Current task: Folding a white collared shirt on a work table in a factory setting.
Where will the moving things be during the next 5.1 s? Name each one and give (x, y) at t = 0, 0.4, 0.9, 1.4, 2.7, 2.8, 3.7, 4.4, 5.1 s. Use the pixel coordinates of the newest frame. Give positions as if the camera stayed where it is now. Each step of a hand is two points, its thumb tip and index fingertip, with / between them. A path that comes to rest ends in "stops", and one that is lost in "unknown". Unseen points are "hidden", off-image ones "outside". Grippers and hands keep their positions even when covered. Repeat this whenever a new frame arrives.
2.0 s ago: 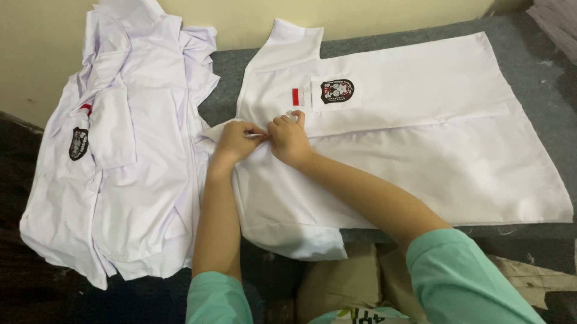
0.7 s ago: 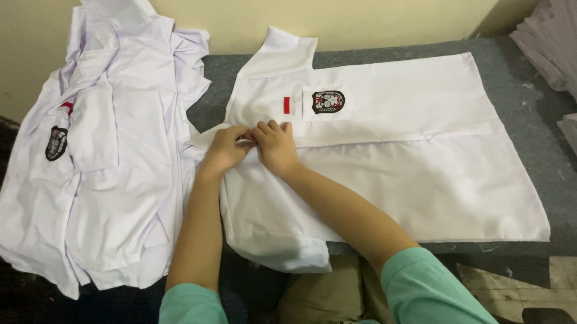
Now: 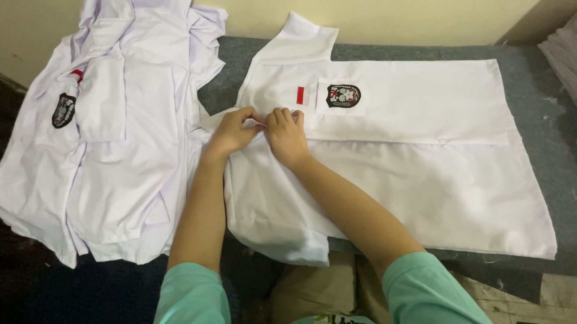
left hand: (264, 128)/(262, 123) (265, 129)/(263, 128) (265, 136)/(266, 126) (270, 136)/(267, 129) (205, 122)/(203, 133) (206, 122)/(202, 132) (301, 123)/(304, 121) stops
right hand: (267, 127)/(271, 126) (268, 130)/(271, 127) (277, 133)/(276, 130) (275, 134)/(275, 132) (287, 116)/(287, 98) (290, 117)/(288, 98) (305, 143)/(304, 140) stops

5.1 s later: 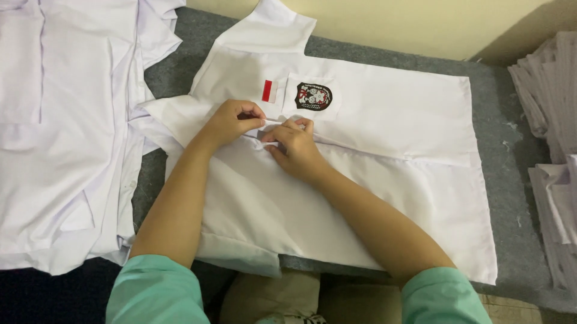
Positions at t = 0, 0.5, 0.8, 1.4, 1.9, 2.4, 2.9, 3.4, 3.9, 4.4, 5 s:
left hand: (264, 124)/(264, 123) (264, 126)/(267, 121) (264, 127)/(266, 122) (265, 133)/(265, 129) (268, 142)/(268, 136) (268, 141)/(269, 135) (265, 137)/(266, 133) (269, 141)/(267, 132) stops
right hand: (266, 148)/(264, 142) (265, 151)/(267, 146) (266, 145)/(270, 141) (270, 138)/(274, 138) stops

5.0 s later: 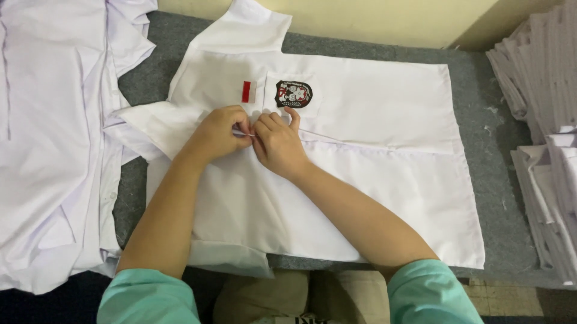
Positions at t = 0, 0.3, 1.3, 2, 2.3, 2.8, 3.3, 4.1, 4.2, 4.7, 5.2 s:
left hand: (252, 143)/(245, 134) (252, 144)/(248, 133) (225, 96)/(207, 90) (202, 94)/(171, 97) (198, 95)/(170, 94) (209, 111)/(181, 96) (223, 137)/(189, 109) (295, 148)/(298, 139) (294, 143)/(298, 135) (292, 140)/(293, 137) (289, 141)/(290, 140)
right hand: (254, 138)/(258, 137) (264, 138)/(262, 131) (420, 121)/(445, 121) (455, 124)/(471, 155) (456, 123)/(470, 155) (453, 127)/(467, 155) (453, 127)/(467, 155) (296, 157)/(300, 154) (293, 152)/(296, 147) stops

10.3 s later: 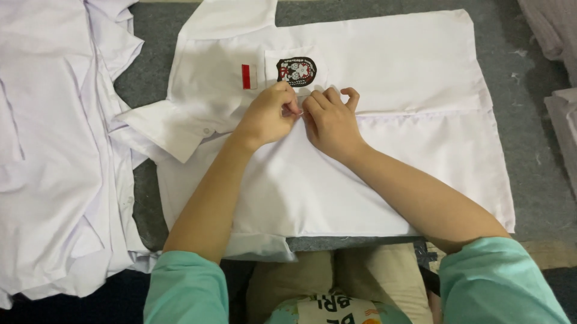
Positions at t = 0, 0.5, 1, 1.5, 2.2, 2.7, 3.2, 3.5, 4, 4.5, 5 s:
left hand: (296, 114)/(296, 112) (294, 115)/(298, 113) (299, 120)/(302, 114) (302, 120)/(301, 110) (346, 104)/(351, 106) (345, 107)/(349, 102) (346, 111)/(349, 104) (346, 108)/(350, 103) (349, 110)/(352, 105) (347, 110)/(351, 105) (349, 117)/(353, 108)
right hand: (307, 112)/(310, 115) (306, 112)/(308, 115) (326, 117)/(322, 110) (366, 115)/(363, 109) (360, 118)/(368, 118) (352, 123)/(351, 118) (351, 126)/(352, 121) (352, 125)/(351, 119) (356, 120)/(357, 117) (357, 116)/(360, 117) (354, 112)/(360, 110)

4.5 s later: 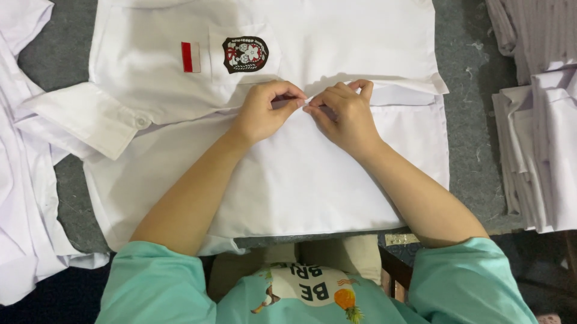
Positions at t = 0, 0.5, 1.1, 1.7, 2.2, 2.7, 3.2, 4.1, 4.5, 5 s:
left hand: (301, 101)/(305, 96) (303, 109)/(306, 100) (300, 108)/(298, 107) (300, 109)/(299, 104) (303, 109)/(304, 106) (304, 112)/(308, 105) (357, 101)/(360, 93) (356, 96)/(359, 90) (355, 95)/(358, 90) (357, 98)/(362, 95)
right hand: (309, 109)/(313, 111) (307, 105)/(312, 104) (310, 103)/(316, 107) (310, 103)/(310, 105) (348, 109)/(348, 101) (383, 109)/(385, 97) (368, 117)/(367, 111) (364, 123)/(364, 116) (370, 116)/(366, 111) (372, 111)/(373, 107)

